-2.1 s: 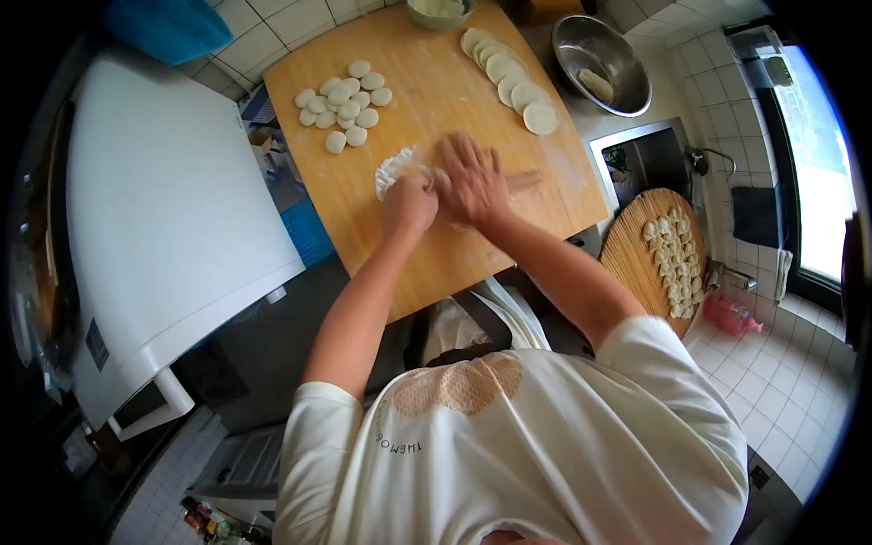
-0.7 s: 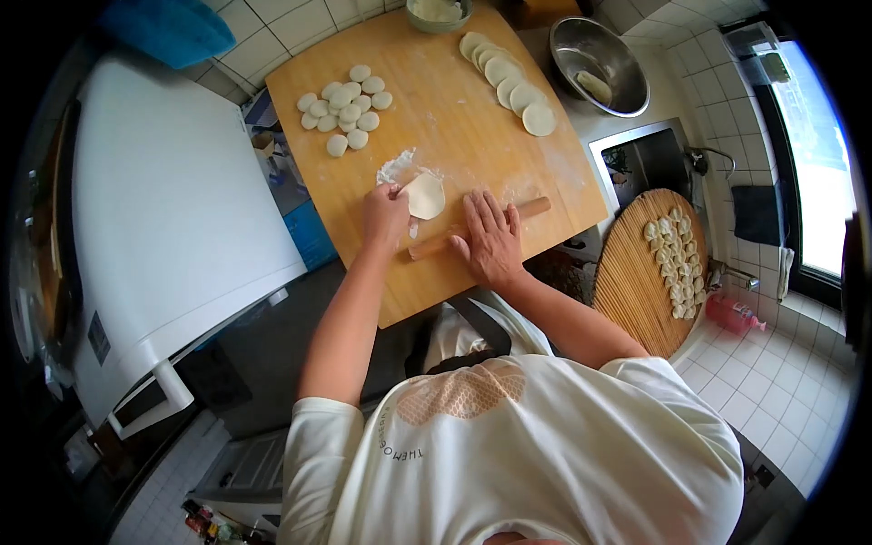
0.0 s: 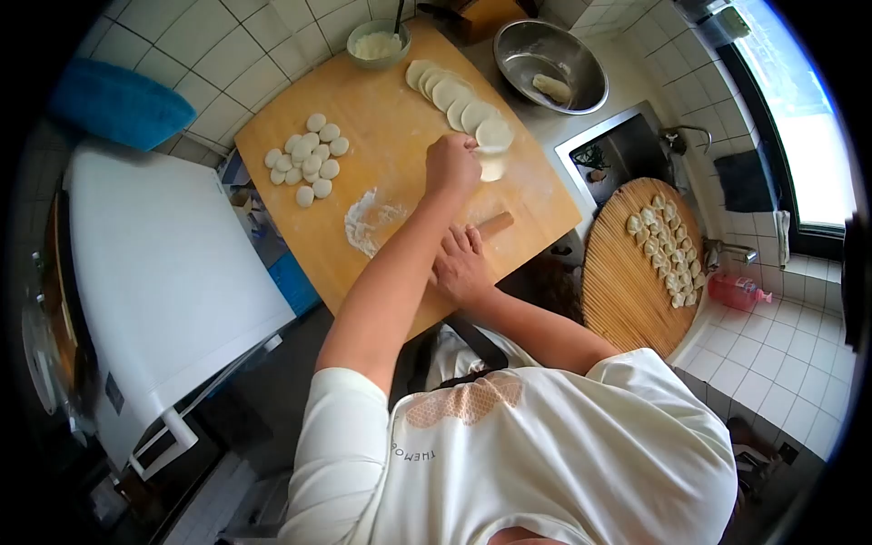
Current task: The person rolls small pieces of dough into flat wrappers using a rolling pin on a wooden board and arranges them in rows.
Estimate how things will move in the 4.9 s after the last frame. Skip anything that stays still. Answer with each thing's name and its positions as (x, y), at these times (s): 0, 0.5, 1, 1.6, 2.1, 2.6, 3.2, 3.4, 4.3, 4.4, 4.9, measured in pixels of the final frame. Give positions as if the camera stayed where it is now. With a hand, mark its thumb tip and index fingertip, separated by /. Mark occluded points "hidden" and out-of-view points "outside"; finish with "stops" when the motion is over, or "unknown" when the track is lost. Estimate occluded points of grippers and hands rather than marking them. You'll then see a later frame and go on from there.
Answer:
wooden rolling pin: (452, 247) (444, 252) (443, 252) (432, 224) (434, 220) (432, 217) (430, 216) (445, 248) (438, 243) (447, 259) (445, 260)
round piece of dough: (489, 165) (509, 145) stops
round piece of dough: (304, 196) (304, 196) (330, 202) (400, 229) (401, 218) (402, 216) (399, 214) (405, 238) stops
left hand: (472, 156)/(470, 147) (315, 193)/(298, 197) (333, 200)/(325, 198) (401, 237)/(395, 238) (399, 220)/(394, 227) (400, 215)/(394, 219) (393, 212)/(389, 219) (388, 235)/(388, 241) (382, 219)/(381, 219) (383, 232)/(384, 229) (382, 229)/(382, 226)
right hand: (419, 268)/(426, 230) (421, 271)/(425, 240) (436, 272)/(422, 254) (407, 215)/(406, 183) (405, 208)/(406, 173) (396, 193)/(402, 161) (394, 194)/(400, 163) (423, 247)/(424, 212) (414, 238)/(415, 204) (427, 263)/(431, 226) (427, 267)/(431, 231)

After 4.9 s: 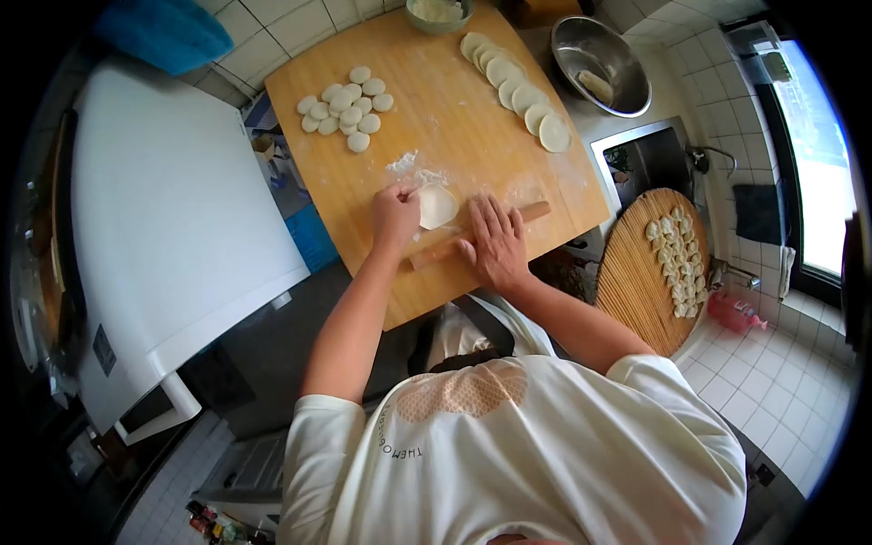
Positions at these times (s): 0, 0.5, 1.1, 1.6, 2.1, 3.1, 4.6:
wooden rolling pin: (480, 234) (476, 229) (476, 233) (481, 226) (485, 220) (340, 212) (470, 205)
round piece of dough: (435, 206) (430, 202) (427, 203) (457, 188) (559, 158) stops
round piece of dough: (357, 142) (357, 142) (357, 142) (357, 142) (357, 142) (357, 142) (435, 201)
left hand: (417, 193)/(416, 190) (412, 184)/(410, 184) (409, 189)/(405, 188) (445, 178)/(446, 176) (479, 185)/(469, 176) (348, 270)/(350, 268) (438, 204)/(433, 200)
right hand: (460, 238)/(469, 203) (450, 231)/(464, 193) (451, 238)/(464, 200) (450, 239)/(464, 206) (461, 240)/(460, 214) (392, 202)/(381, 166) (443, 196)/(448, 158)

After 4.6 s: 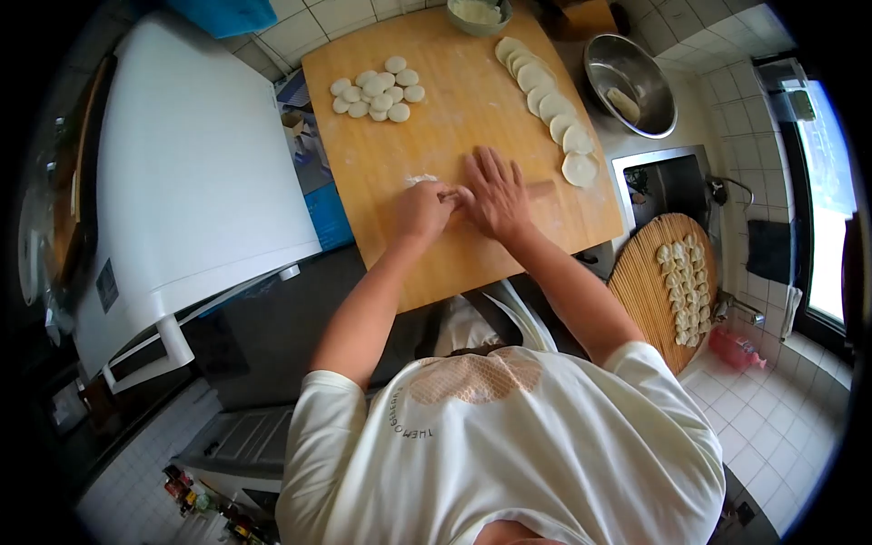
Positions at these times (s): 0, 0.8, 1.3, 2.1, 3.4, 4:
wooden rolling pin: (488, 203) (481, 223) (481, 219) (480, 208) (480, 203) (474, 195)
round piece of dough: (454, 195) (446, 201) (446, 204) (445, 196) (438, 190) (435, 179)
left hand: (457, 198)/(452, 194) (436, 197)/(435, 193) (433, 196)/(432, 198) (431, 183)/(427, 187) (434, 196)/(428, 196) (429, 184)/(427, 182)
right hand: (462, 191)/(472, 155) (468, 224)/(476, 192) (467, 223)/(476, 190) (459, 203)/(466, 171) (448, 187)/(461, 157) (440, 167)/(458, 135)

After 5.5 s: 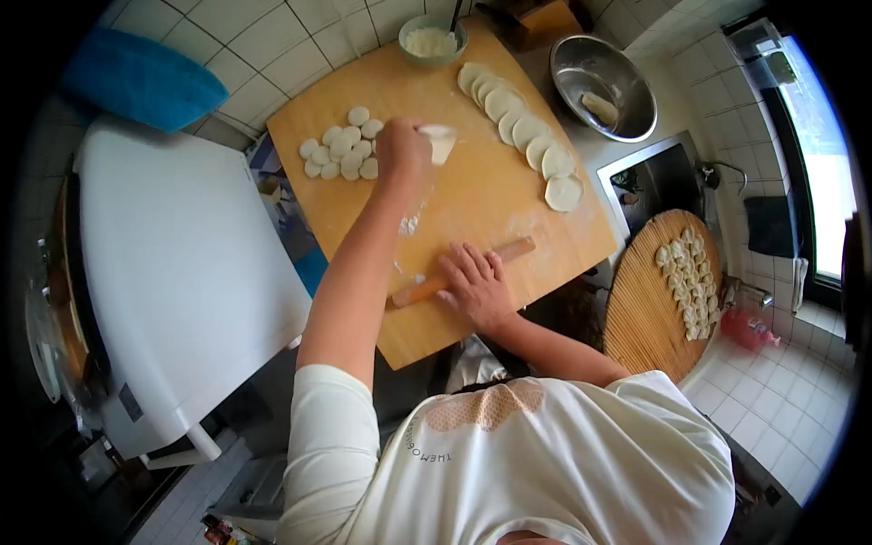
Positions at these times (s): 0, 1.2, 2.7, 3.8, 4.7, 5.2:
wooden rolling pin: (463, 272) (469, 267) (464, 275) (480, 242) stops
round piece of dough: (437, 142) (442, 102) stops
round piece of dough: (369, 169) hidden (405, 198) (443, 232) stops
left hand: (423, 135)/(425, 129) (422, 50)/(411, 42) (406, 199)/(395, 193) (440, 237)/(435, 238) stops
right hand: (442, 292)/(446, 258) (447, 292)/(447, 262) (448, 293)/(447, 267) (452, 223)/(457, 188) (444, 215)/(456, 178) (447, 222)/(458, 188)

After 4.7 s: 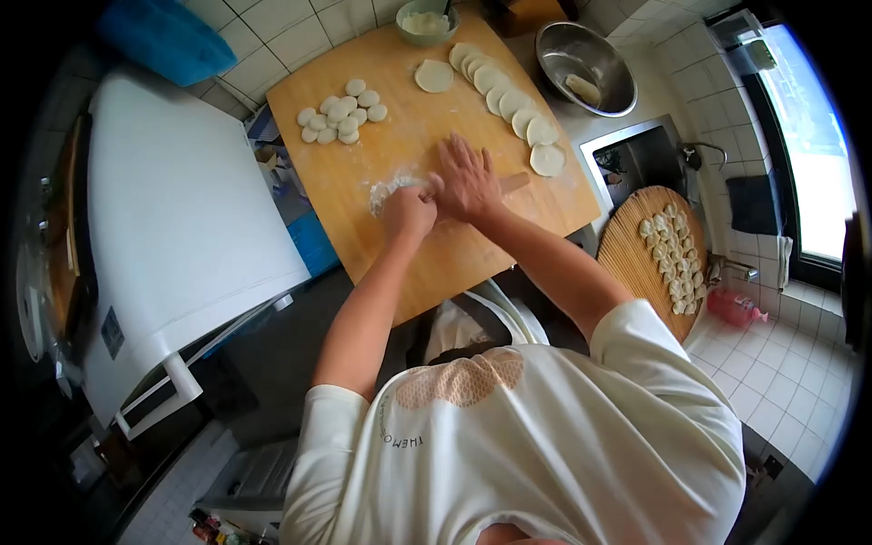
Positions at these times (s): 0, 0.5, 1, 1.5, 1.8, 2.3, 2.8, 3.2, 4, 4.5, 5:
wooden rolling pin: (465, 199) (464, 203) (460, 201) (462, 204) (471, 237) (473, 248) (477, 255) (469, 228) (473, 248) stops
round piece of dough: (431, 193) (432, 195) (427, 191) (430, 192) (439, 221) (436, 222) (432, 222) (428, 208) (440, 126) (436, 92) (436, 92)
round piece of dough: (356, 86) (356, 86) (356, 86) (356, 86) (356, 86) (356, 86) (356, 86) (356, 86) (356, 86) (355, 87) (403, 123)
left hand: (428, 199)/(424, 200) (429, 198)/(424, 203) (426, 192)/(423, 197) (425, 194)/(423, 197) (422, 221)/(421, 221) (419, 221)/(418, 219) (412, 219)/(412, 215) (414, 197)/(411, 199) (425, 114)/(425, 113) (364, 101)/(353, 97) (402, 125)/(397, 114)
right hand: (434, 175)/(445, 141) (437, 181)/(448, 150) (432, 169)/(444, 140) (432, 168)/(444, 137) (453, 234)/(464, 200) (456, 251)/(469, 214) (461, 266)/(472, 228) (441, 215)/(457, 180) (451, 257)/(463, 224) (453, 260)/(462, 230) (453, 263)/(456, 234)

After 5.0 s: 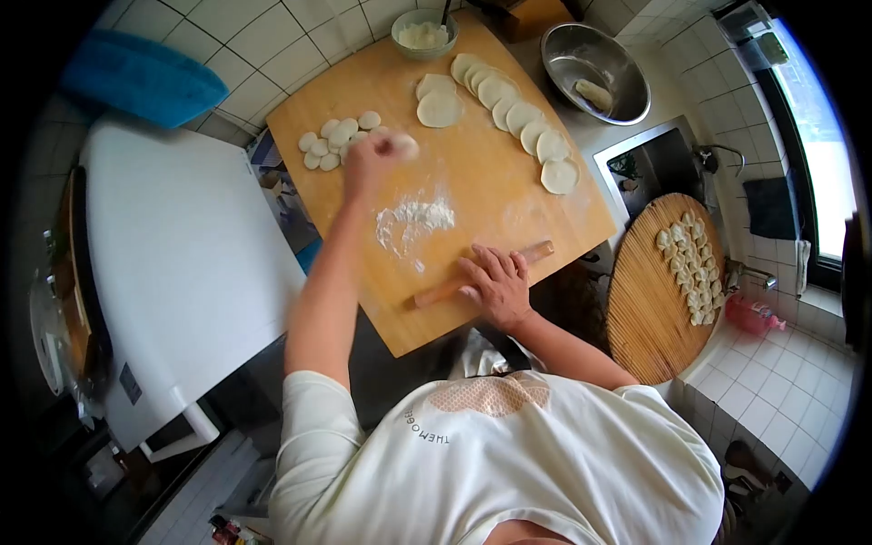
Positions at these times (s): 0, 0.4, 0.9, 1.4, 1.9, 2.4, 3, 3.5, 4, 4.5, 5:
wooden rolling pin: (484, 275) (489, 276) (490, 273) (492, 266) (490, 255) (487, 248) (483, 241) stops
round piece of dough: (405, 147) (446, 235) (453, 244) (457, 251) (458, 246) (455, 241) (450, 230) (447, 229) stops
left hand: (404, 149)/(399, 137) (445, 232)/(442, 222) (445, 239)/(439, 229) (446, 236)/(444, 239) (452, 249)/(449, 250) (452, 244)/(449, 244) (448, 225)/(444, 231) (442, 225)/(439, 230) stops
right hand: (464, 290)/(465, 260) (475, 289)/(474, 262) (478, 276)/(486, 238) (477, 268)/(485, 234) (470, 245)/(476, 210) (462, 230)/(471, 197) (452, 209)/(466, 175) (452, 209)/(464, 178) (448, 214)/(460, 180) (444, 202)/(461, 168) (443, 202)/(461, 170)

